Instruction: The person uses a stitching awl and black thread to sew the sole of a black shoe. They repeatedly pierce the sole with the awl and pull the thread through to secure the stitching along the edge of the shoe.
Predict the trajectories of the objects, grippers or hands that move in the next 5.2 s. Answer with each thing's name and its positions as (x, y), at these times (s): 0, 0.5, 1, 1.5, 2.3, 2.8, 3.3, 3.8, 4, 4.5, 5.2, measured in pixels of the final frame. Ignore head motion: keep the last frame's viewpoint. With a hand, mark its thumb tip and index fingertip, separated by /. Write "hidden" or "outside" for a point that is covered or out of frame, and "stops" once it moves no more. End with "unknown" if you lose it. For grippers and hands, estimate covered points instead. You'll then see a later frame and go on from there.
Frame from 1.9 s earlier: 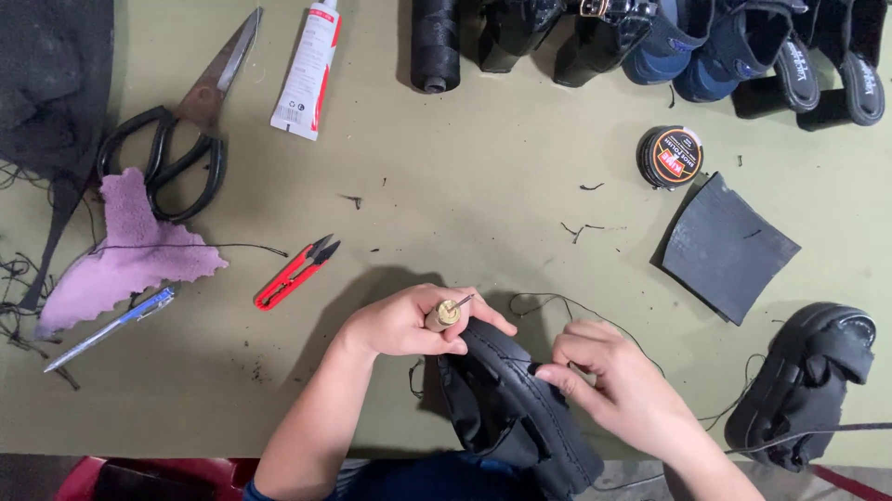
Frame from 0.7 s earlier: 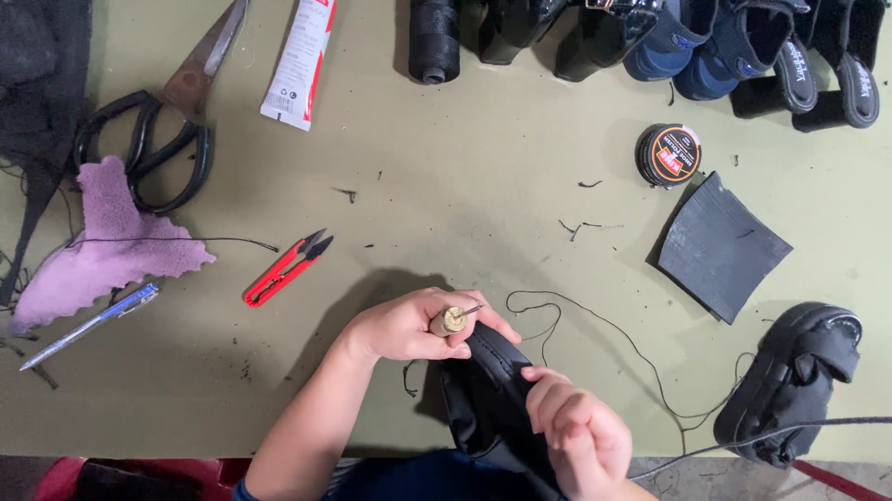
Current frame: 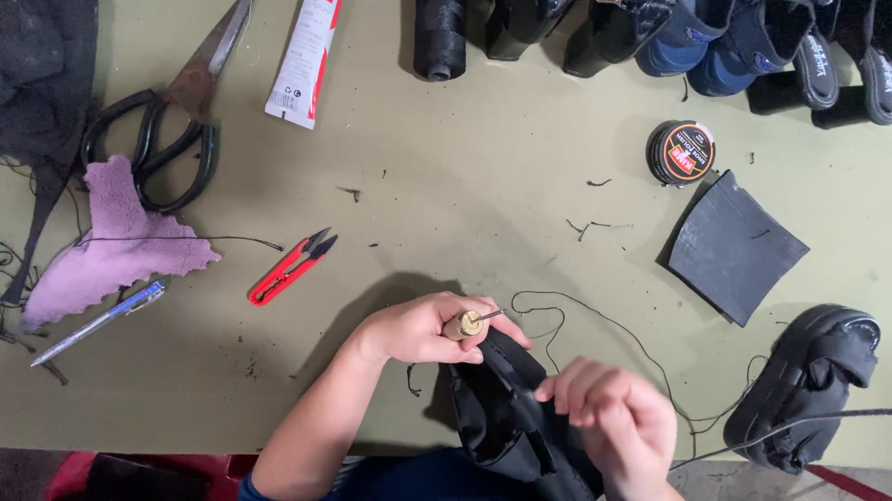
black platform sandal: (516, 415) (520, 415) (523, 419) (518, 384) (518, 371) (518, 368) (523, 363) (517, 357) (518, 353) stops
wooden-handled stitching awl: (468, 323) (475, 323) (473, 322) (478, 270) (458, 360) (464, 363) (471, 359) (467, 357) (466, 356) (464, 353) (453, 365)
long black stitching thread: (619, 326) (621, 325) (620, 326) (611, 308) stops
left hand: (481, 352)/(507, 316) (484, 348)/(459, 328) (484, 349)/(459, 338) (488, 300)/(505, 282) (448, 390)/(444, 358) (456, 394)/(450, 358) (470, 392)/(455, 354) (462, 379)/(454, 339) (461, 373)/(453, 340) (459, 368)/(450, 333) (440, 392)/(451, 348)
right hand: (608, 401)/(588, 426) (591, 454)/(587, 461) (630, 462)/(646, 469) (562, 384)/(568, 347) (518, 387)/(521, 341) (522, 384)/(522, 340) (523, 381)/(544, 314) (520, 381)/(539, 318) (516, 378)/(539, 317) (521, 379)/(540, 315) (552, 377)/(545, 327)

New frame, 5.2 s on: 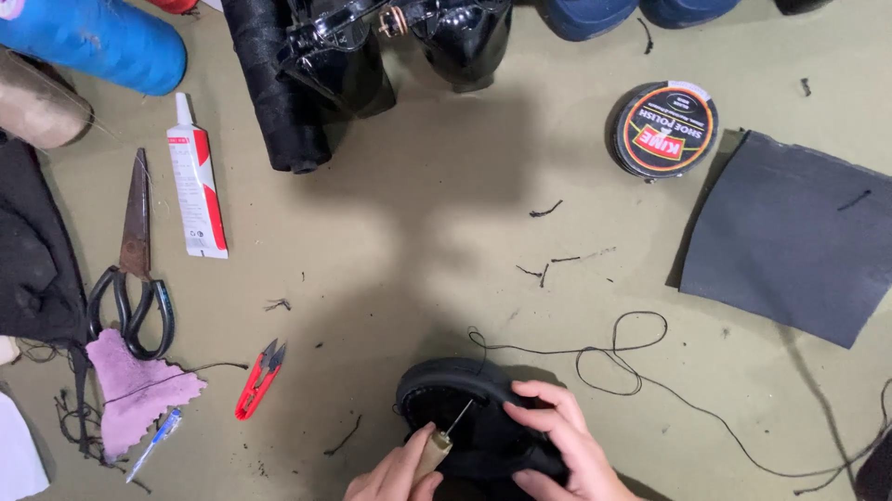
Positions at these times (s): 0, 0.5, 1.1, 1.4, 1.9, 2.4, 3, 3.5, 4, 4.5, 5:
black platform sandal: (485, 443) outside outside outside outside outside outside outside outside stops
wooden-handled stitching awl: (440, 443) (424, 473) outside outside (440, 490) outside outside outside outside outside outside
left hand: (431, 475)/(434, 426) outside/(429, 454) outside outside outside/(440, 471) outside/(441, 485) outside/(439, 500) outside outside outside outside
right hand: (523, 474)/(512, 407) (524, 468)/(491, 413) outside/(455, 482) outside/(468, 442) outside/(445, 448) outside/(447, 456) outside/(442, 456) outside/(461, 457) outside/(463, 467) outside/(463, 470) outside/(465, 474)

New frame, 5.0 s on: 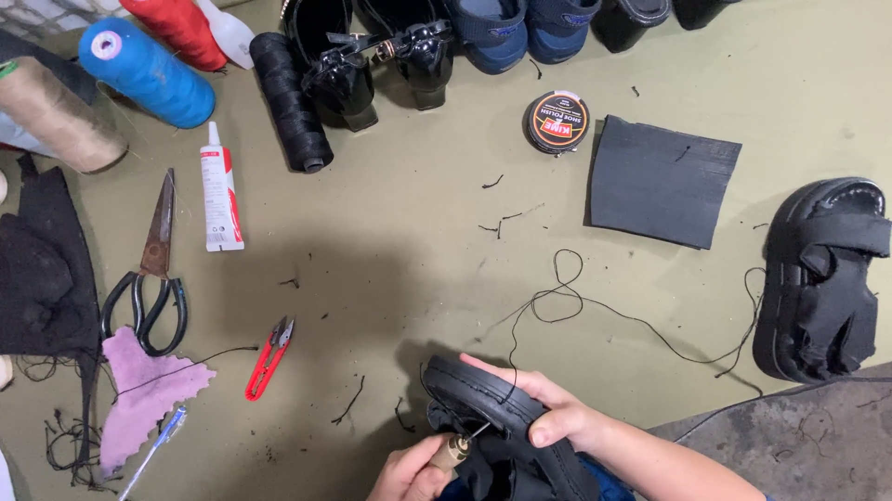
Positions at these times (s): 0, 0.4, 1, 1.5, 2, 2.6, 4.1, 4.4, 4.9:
black platform sandal: (509, 445) (510, 446) (496, 445) (494, 437) (491, 423) (481, 400) (480, 399) (496, 398) (484, 373)
wooden-handled stitching awl: (456, 448) (460, 447) (448, 456) (449, 427) (433, 389) (433, 370) (438, 368) (446, 369) (442, 347)
long black stitching thread: (563, 288) (563, 288) (563, 288) (563, 288) (563, 288) (506, 293) (471, 328) (477, 322) (546, 328)
left hand: (439, 464)/(468, 447) (441, 460)/(473, 446) (429, 459)/(469, 457) (437, 443)/(451, 419) (428, 401)/(432, 400) (427, 379)/(435, 382) (429, 379)/(437, 381) (434, 376)/(445, 388) (430, 354)/(460, 363)
right hand: (533, 435)/(459, 362) (534, 432)/(458, 361) (517, 441)/(441, 368) (506, 433)/(440, 358) (514, 302)/(484, 257) (551, 271)/(545, 279) (485, 331)/(485, 331) (502, 324)/(483, 320) (487, 298)/(460, 292)

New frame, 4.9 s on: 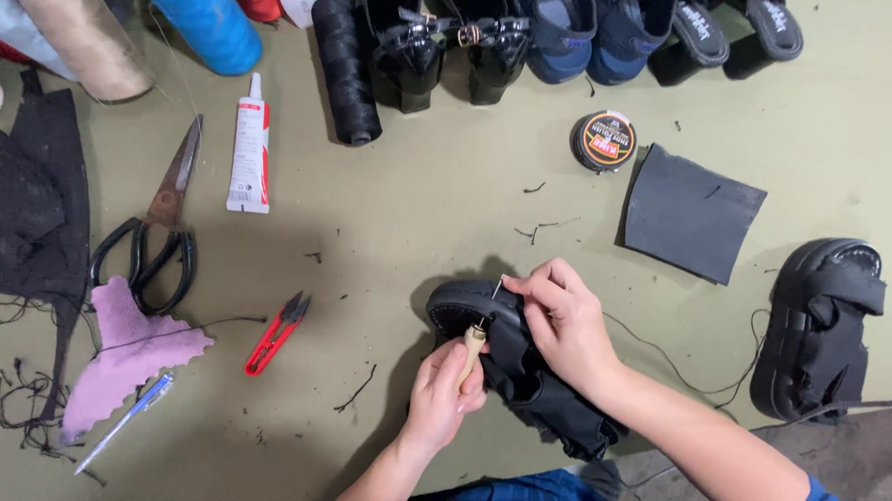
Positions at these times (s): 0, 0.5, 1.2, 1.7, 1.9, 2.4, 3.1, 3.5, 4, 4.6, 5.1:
black platform sandal: (519, 369) (520, 379) (521, 386) (517, 390) (516, 390) (509, 402) (498, 408) (497, 408) (492, 410) stops
wooden-handled stitching awl: (474, 338) (472, 339) (475, 350) (465, 368) (461, 377) (455, 393) (446, 404) (441, 411) (439, 413) (438, 413) (431, 414)
long black stitching thread: (620, 326) (636, 342) (623, 340) stops
left hand: (462, 344)/(489, 357) (470, 342)/(482, 361) (465, 368)/(482, 379) (454, 386)/(474, 404) (448, 395)/(472, 411) (437, 409)/(470, 426) (442, 432)/(447, 416) (437, 436)/(457, 433) (425, 433)/(451, 448) (417, 433)/(446, 449) (428, 439)/(448, 436)
right hand: (533, 293)/(506, 284) (489, 332)/(503, 298) (499, 330)/(512, 302) (494, 335)/(507, 310) (494, 336)/(504, 309) (485, 348)/(492, 313) (475, 362)/(483, 320) (469, 365)/(473, 318) (464, 365)/(463, 323) (462, 363)/(508, 271) (454, 365)/(519, 262)

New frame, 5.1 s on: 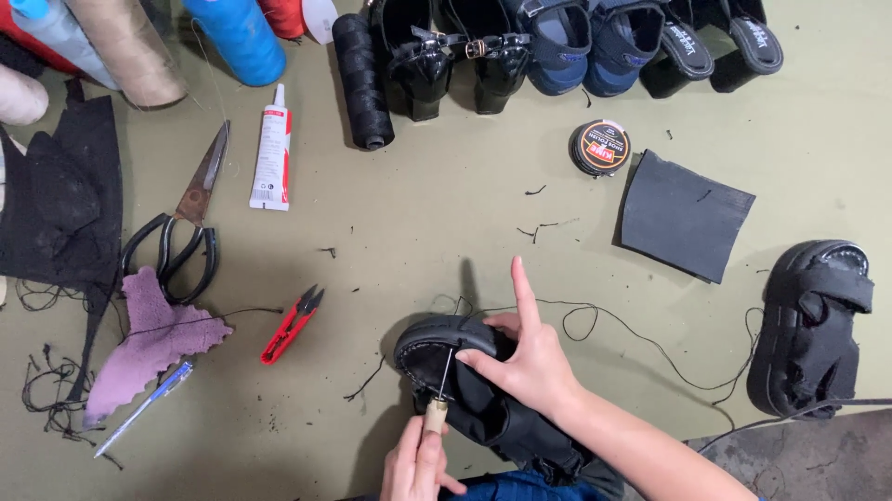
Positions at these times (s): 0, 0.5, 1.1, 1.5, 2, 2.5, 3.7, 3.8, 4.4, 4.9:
black platform sandal: (496, 401) (493, 402) (489, 387) (501, 385) (500, 383) (507, 370) (511, 348) (512, 347) (517, 356) (527, 373)
wooden-handled stitching awl: (436, 408) (434, 411) (435, 404) (455, 388) (446, 378) (458, 364) (468, 340) (470, 338) (481, 367) (486, 398)
left hand: (434, 431)/(453, 430) (415, 431)/(434, 446) (433, 426)/(452, 430) (456, 394)/(467, 393) (452, 404)/(448, 353) (464, 370)/(460, 323) (472, 348)/(465, 295) (469, 347)/(467, 292) (492, 378)/(495, 340) (476, 400)/(501, 364)
right hand: (460, 355)/(522, 259) (457, 355)/(514, 257) (462, 352)/(523, 250) (480, 351)/(532, 257) (476, 350)/(512, 260) (486, 336)/(504, 263) (497, 310)/(548, 211) (495, 309)/(550, 210) (511, 319)/(562, 220) (537, 341)/(591, 243)

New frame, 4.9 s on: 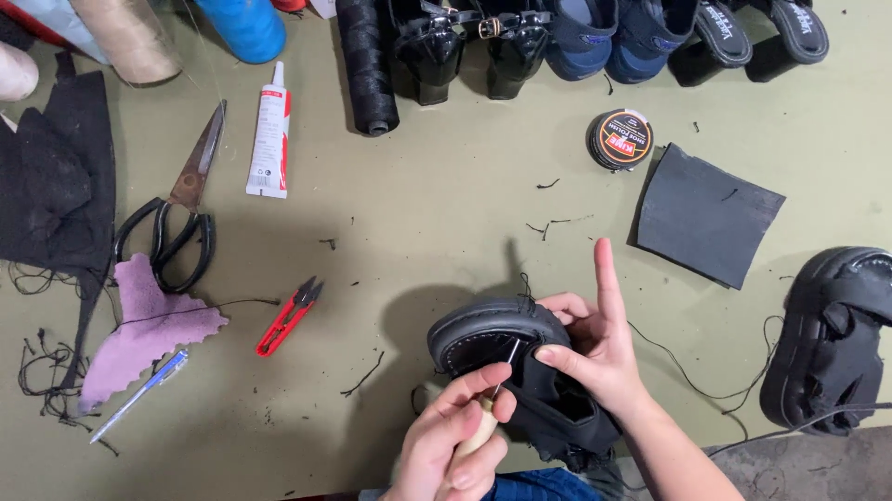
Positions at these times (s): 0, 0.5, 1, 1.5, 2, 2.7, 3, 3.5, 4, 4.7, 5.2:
black platform sandal: (530, 383) (541, 382) (543, 380) (535, 375) (538, 375) (546, 373) (546, 366) (555, 356) (560, 363) (533, 387) (519, 388)
wooden-handled stitching awl: (485, 406) (511, 403) (506, 400) (497, 387) (508, 395) (498, 392) (497, 392) (512, 398) (510, 397) (447, 382) (432, 379)
long black stitching thread: (663, 349) (663, 349) (663, 349) (663, 349) (663, 349) (663, 349) (663, 349) (663, 349) (663, 349) (663, 349) (652, 323)
left hand: (474, 409)/(502, 371) (524, 417)/(518, 361) (507, 414)/(520, 361) (496, 402)/(507, 351) (512, 407)/(515, 352) (502, 398)/(512, 350) (500, 388)/(516, 354) (517, 406)/(522, 358) (522, 412)/(523, 356) (449, 403)/(449, 339) (443, 390)/(431, 323)
right hand: (542, 350)/(606, 246) (559, 352)/(643, 257) (561, 351)/(638, 251) (550, 337)/(617, 245) (554, 342)/(621, 248) (536, 343)/(566, 237) (535, 339)/(567, 236) (559, 320)/(603, 230) (566, 328)/(608, 236) (522, 362)/(564, 264) (512, 298)/(499, 302)

